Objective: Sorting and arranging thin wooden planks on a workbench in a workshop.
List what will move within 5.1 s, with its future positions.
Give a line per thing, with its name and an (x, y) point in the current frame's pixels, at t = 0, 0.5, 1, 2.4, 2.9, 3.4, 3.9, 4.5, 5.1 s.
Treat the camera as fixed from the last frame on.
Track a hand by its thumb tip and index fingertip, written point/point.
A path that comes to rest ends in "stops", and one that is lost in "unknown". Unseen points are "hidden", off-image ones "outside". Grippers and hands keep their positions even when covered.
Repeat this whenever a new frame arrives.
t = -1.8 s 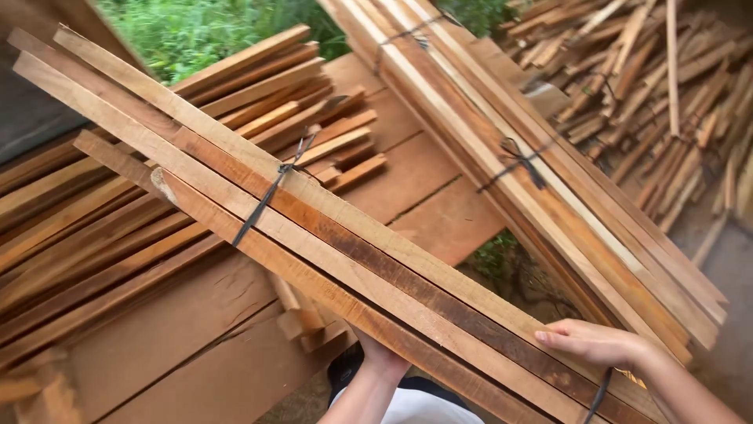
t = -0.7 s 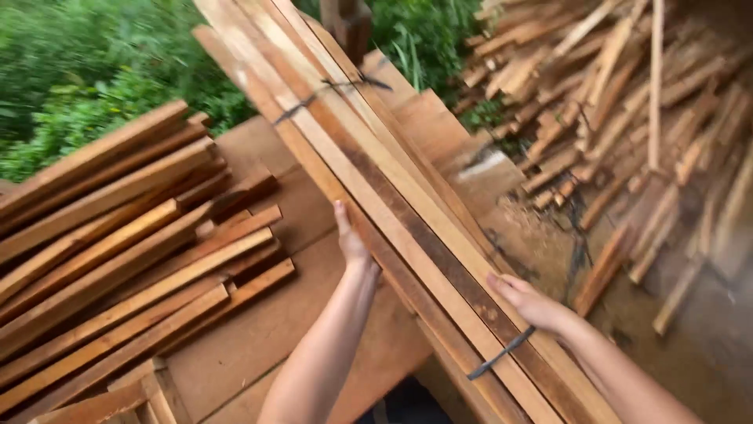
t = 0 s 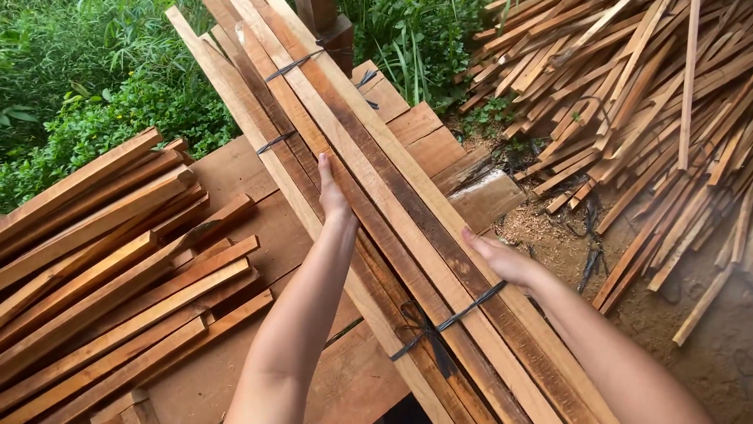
tied bundle of wooden planks: (398, 212) (412, 214) (414, 201) (419, 235) stops
left hand: (322, 148)/(340, 170) (391, 219)/(358, 208) (431, 262)/(399, 251) (438, 292)/(435, 260) (292, 384)/(268, 357) outside outside outside outside
right hand: (460, 223)/(465, 239) (463, 240)/(471, 238) (464, 240)/(477, 248) (448, 278)/(477, 254) (332, 380)/(349, 348) outside outside outside outside

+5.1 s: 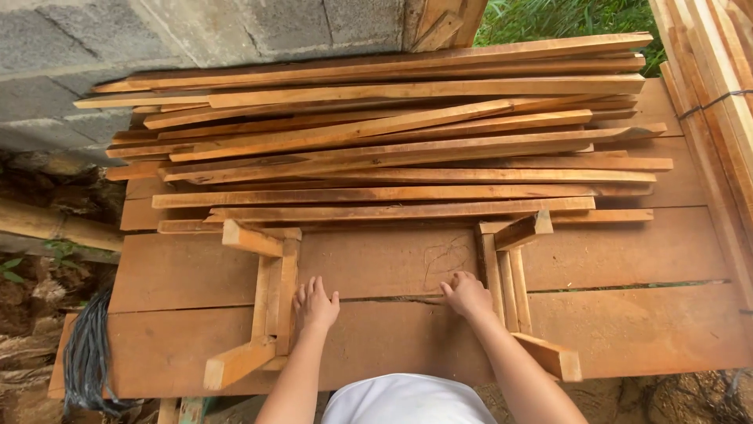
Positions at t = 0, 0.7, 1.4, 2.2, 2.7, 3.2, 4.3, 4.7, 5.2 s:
thin orange plank with a knot: (402, 193) (396, 205) (375, 196) (397, 265) (404, 264) (388, 296) (392, 344) stops
left hand: (335, 294)/(320, 277) (361, 209)/(355, 194) (340, 206)/(341, 188) (338, 286)/(340, 259) (349, 276)/(350, 259) (352, 306)/(347, 290) (356, 359)/(350, 340) stops
right hand: (441, 285)/(455, 278) (424, 202)/(430, 184) (451, 204)/(463, 169) (440, 280)/(457, 261) (419, 274)/(423, 254) (415, 299)/(423, 288) (420, 355)/(430, 340) stops

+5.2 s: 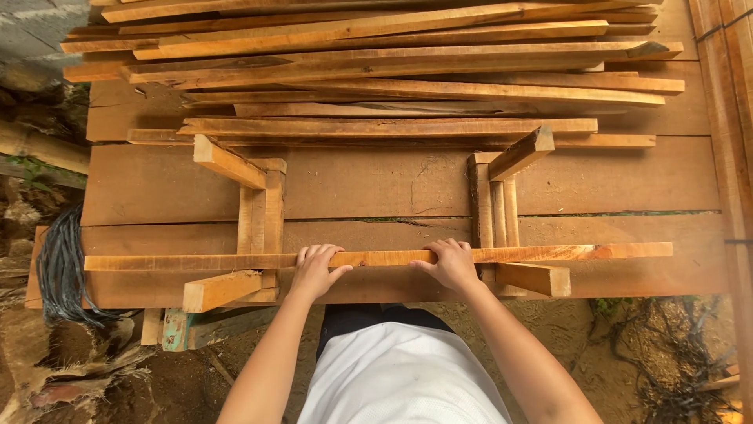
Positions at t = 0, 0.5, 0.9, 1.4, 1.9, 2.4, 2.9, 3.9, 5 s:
thin plank with dark bark edge: (418, 88) (418, 88) (418, 88) (418, 88) (418, 88) (418, 88) (399, 87) (415, 143) (389, 200)
left hand: (349, 268)/(342, 251) (346, 272)/(339, 256) (348, 273)/(341, 260) (355, 270)/(350, 254) (354, 254)/(348, 256) (369, 214)/(367, 218) (358, 97)/(354, 76) (372, 143)/(349, 144) (357, 210)/(350, 194)
right hand: (414, 263)/(425, 253) (414, 269)/(428, 256) (418, 272)/(427, 257) (405, 268)/(416, 251) (397, 257)/(418, 265) (401, 173)/(407, 172) (423, 103)/(432, 81) (457, 152)/(480, 149) (410, 203)/(418, 196)

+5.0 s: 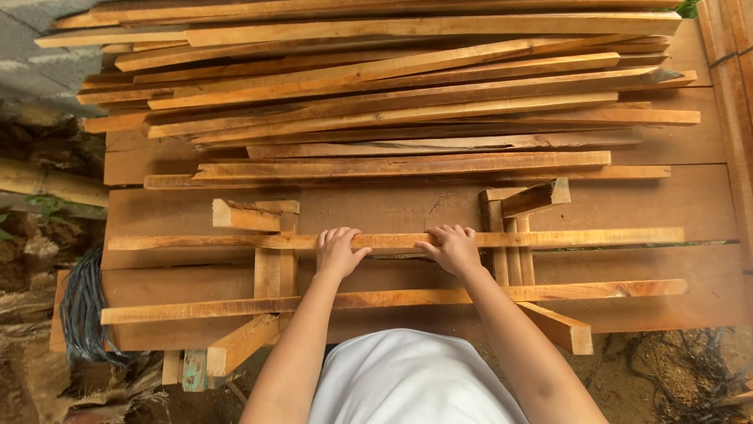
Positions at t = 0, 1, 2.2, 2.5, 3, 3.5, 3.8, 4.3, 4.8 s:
thin plank with dark bark edge: (398, 240) (396, 284) (396, 279) (394, 279) (401, 267) stops
thin light golden plank: (406, 65) (406, 65) (406, 65) (406, 65) (406, 65) (408, 53) (415, 66) (389, 108) (405, 174)
left hand: (366, 252)/(358, 235) (376, 306)/(354, 281) (375, 319)/(361, 276) (360, 306)/(361, 269) (376, 241)/(366, 236) (371, 67)/(353, 50) (367, 81)/(356, 71) (339, 114)/(331, 97) (381, 194)/(367, 168)
right hand: (419, 246)/(426, 237) (415, 297)/(434, 286) (411, 314)/(418, 273) (420, 305)/(419, 265) (410, 222)/(421, 218) (430, 63)/(446, 31) (429, 68)/(449, 51) (425, 116)/(446, 101) (411, 191)/(442, 171)

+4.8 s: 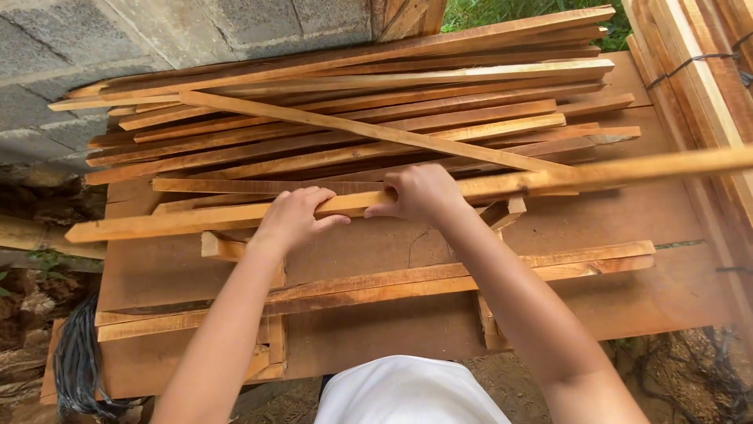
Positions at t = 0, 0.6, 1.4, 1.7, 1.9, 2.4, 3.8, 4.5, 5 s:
thin light golden plank: (365, 204) (330, 257) (382, 272) (377, 291) (376, 297) (373, 296) stops
left hand: (343, 220)/(332, 200) (345, 273)/(342, 251) (359, 284)/(350, 273) (355, 309)/(343, 289) (359, 328)/(340, 293) (354, 344)/(346, 305) stops
right hand: (365, 215)/(393, 199) (373, 271)/(389, 253) (374, 283)/(392, 273) (366, 303)/(388, 288) (369, 301)/(388, 292) (372, 305)/(385, 294) (361, 310)/(387, 298) stops

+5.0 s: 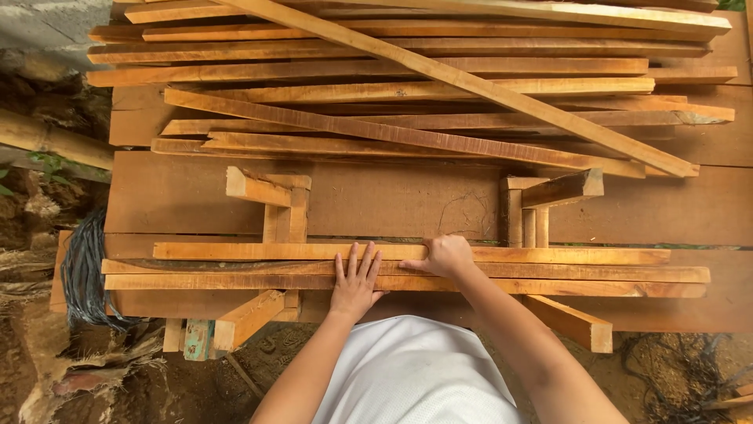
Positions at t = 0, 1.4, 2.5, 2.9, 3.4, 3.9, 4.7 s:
thin orange plank with a knot: (404, 284) (404, 284) (404, 284) (404, 284) (404, 284) (389, 265) (393, 265)
thin plank with dark bark edge: (404, 269) (404, 269) (406, 246) (405, 248) (397, 249) stops
thin light golden plank: (409, 252) (424, 284) (419, 282) (419, 282) (419, 283) (422, 282) (425, 282)
left hand: (383, 291)/(380, 250) (387, 291)/(384, 270) (385, 290)/(367, 248) (375, 291)/(375, 259) (379, 292)/(385, 275) (379, 291)/(385, 272) (386, 291)/(390, 272)
right hand: (401, 263)/(429, 255) (419, 293)/(431, 275) (418, 261)/(443, 254) (413, 262)/(441, 255) (412, 264)/(438, 256) (397, 269)/(423, 251) (407, 259)/(431, 251)

